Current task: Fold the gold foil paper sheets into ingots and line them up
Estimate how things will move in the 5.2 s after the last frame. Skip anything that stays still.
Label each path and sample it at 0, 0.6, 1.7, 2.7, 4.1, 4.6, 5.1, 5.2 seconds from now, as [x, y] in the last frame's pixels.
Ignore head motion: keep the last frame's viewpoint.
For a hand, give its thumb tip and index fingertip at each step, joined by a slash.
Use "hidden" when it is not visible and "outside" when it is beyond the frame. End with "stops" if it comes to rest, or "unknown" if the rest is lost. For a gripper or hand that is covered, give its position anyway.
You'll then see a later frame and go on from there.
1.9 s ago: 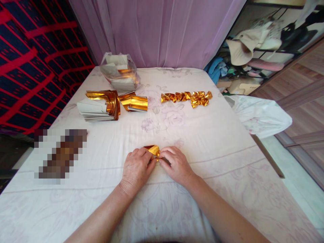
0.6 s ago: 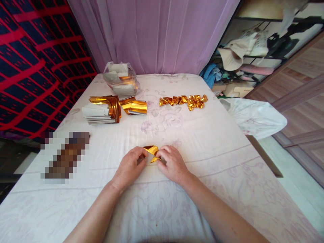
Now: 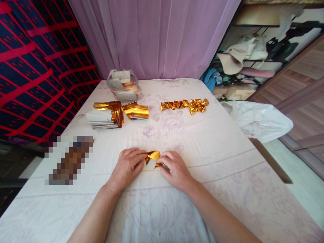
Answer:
left hand: [142, 161]/[148, 156] [147, 165]/[150, 159] [151, 163]/[153, 161] [152, 164]/[151, 165] [148, 159]/[154, 157] [144, 159]/[153, 154] [151, 162]/[154, 157] [151, 161]/[154, 157]
right hand: [161, 167]/[158, 164] [160, 167]/[156, 166] [163, 163]/[159, 163] [163, 160]/[163, 163] [165, 158]/[162, 158] [167, 157]/[160, 156] [164, 160]/[160, 157] [164, 160]/[160, 157]

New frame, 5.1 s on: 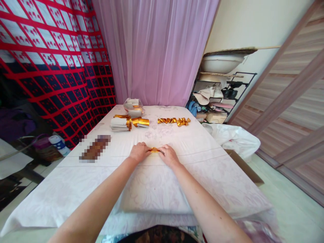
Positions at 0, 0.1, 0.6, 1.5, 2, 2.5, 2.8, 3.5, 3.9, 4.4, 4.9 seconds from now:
gold foil paper ingot: [154, 150] [154, 150] [153, 149] [153, 138] [154, 138] [153, 139] [154, 139] stops
left hand: [151, 152]/[152, 150] [151, 151]/[152, 150] [150, 148]/[149, 151] [149, 137]/[149, 139] [149, 137]/[149, 139] [149, 138]/[149, 140] [150, 139]/[151, 140] [150, 137]/[150, 140] [149, 137]/[151, 140] [150, 137]/[151, 140] [150, 136]/[149, 136]
right hand: [159, 152]/[156, 150] [159, 152]/[156, 150] [159, 148]/[156, 149] [158, 137]/[156, 137] [158, 137]/[156, 139] stops

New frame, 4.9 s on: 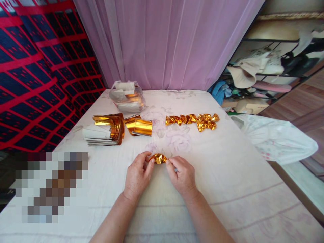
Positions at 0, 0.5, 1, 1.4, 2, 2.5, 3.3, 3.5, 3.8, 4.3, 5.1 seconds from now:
gold foil paper ingot: [159, 159] [159, 160] [166, 151] [159, 155] [161, 156] [160, 157] [159, 157] [161, 157] [180, 136] [195, 126] [196, 128]
left hand: [151, 159]/[151, 156] [150, 158]/[152, 155] [148, 156]/[148, 150] [151, 160]/[153, 153] [151, 162]/[156, 157] [150, 163]/[156, 158] [151, 160]/[154, 156] [151, 159]/[153, 153] [148, 157]/[150, 151] [147, 155]/[149, 152] [143, 152]/[145, 149]
right hand: [169, 160]/[167, 167] [166, 163]/[168, 172] [174, 157]/[175, 167] [167, 162]/[169, 168] [170, 160]/[169, 165] [169, 160]/[168, 164] [167, 162]/[167, 168] [171, 162]/[171, 170] [187, 143]/[187, 150] [197, 132]/[196, 135] [164, 137]/[162, 135]

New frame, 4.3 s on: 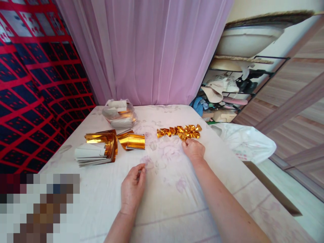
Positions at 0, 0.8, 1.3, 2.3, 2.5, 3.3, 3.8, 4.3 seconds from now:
gold foil sheet with white back: [133, 140] [133, 140] [133, 140] [158, 164] [160, 184] [156, 172] [154, 173] [159, 193]
left hand: [143, 169]/[145, 166] [139, 167]/[140, 164] [138, 167]/[141, 163] [132, 164]/[133, 159] [132, 164]/[133, 159] [149, 177]/[155, 172] [151, 176]/[154, 172] [157, 207]/[155, 203]
right hand: [186, 142]/[186, 145] [157, 149]/[156, 147] [146, 151]/[144, 152] [172, 160]/[172, 163] [170, 164]/[170, 169] [168, 165]/[164, 159] [166, 186]/[159, 184] [173, 199]/[170, 201]

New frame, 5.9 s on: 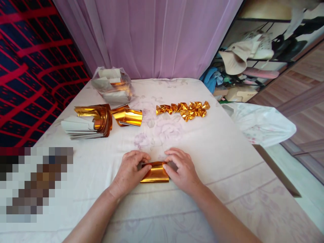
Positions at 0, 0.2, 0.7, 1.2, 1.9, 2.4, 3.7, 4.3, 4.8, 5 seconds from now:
left hand: [148, 166]/[149, 161] [148, 165]/[149, 160] [148, 160]/[148, 162] [147, 161]/[148, 161] [147, 160]/[147, 162] [148, 161]/[146, 165] [149, 160]/[145, 168] [149, 161]/[147, 167] [148, 162]/[149, 160] [148, 161]/[151, 162]

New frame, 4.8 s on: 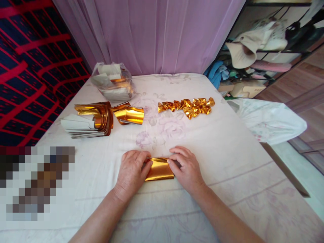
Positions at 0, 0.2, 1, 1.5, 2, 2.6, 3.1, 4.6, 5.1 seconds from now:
left hand: [150, 161]/[151, 158] [150, 160]/[154, 160] [152, 168]/[154, 160] [154, 173]/[154, 160] [154, 176]/[153, 160] [154, 175]/[153, 160] [159, 175]/[153, 159] [149, 177]/[150, 165] [154, 183]/[154, 179]
right hand: [170, 158]/[168, 161] [170, 158]/[168, 158] [168, 160]/[166, 160] [164, 172]/[165, 159] [164, 177]/[165, 159] [177, 173]/[167, 161] [168, 174]/[166, 177] [163, 177]/[166, 175] [171, 178]/[166, 172]

